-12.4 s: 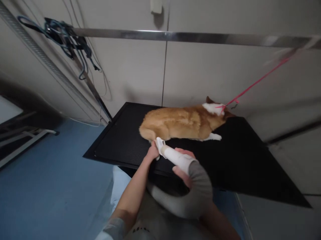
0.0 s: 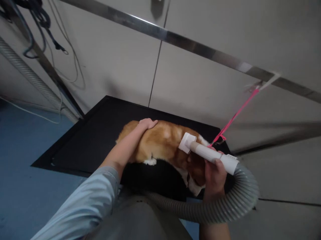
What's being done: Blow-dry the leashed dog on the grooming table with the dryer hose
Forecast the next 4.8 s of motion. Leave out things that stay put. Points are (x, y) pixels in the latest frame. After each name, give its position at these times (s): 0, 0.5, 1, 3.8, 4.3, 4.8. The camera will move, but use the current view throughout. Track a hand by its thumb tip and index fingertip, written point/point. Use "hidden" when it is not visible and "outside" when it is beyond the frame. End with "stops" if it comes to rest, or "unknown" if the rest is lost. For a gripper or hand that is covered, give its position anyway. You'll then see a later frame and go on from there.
grey dryer hose with white brush nozzle: (212, 155) (176, 135) (140, 113) hidden hidden (235, 193)
left hand: (158, 120)/(152, 124) (141, 132)/(134, 128) (142, 146)/(136, 137) unknown

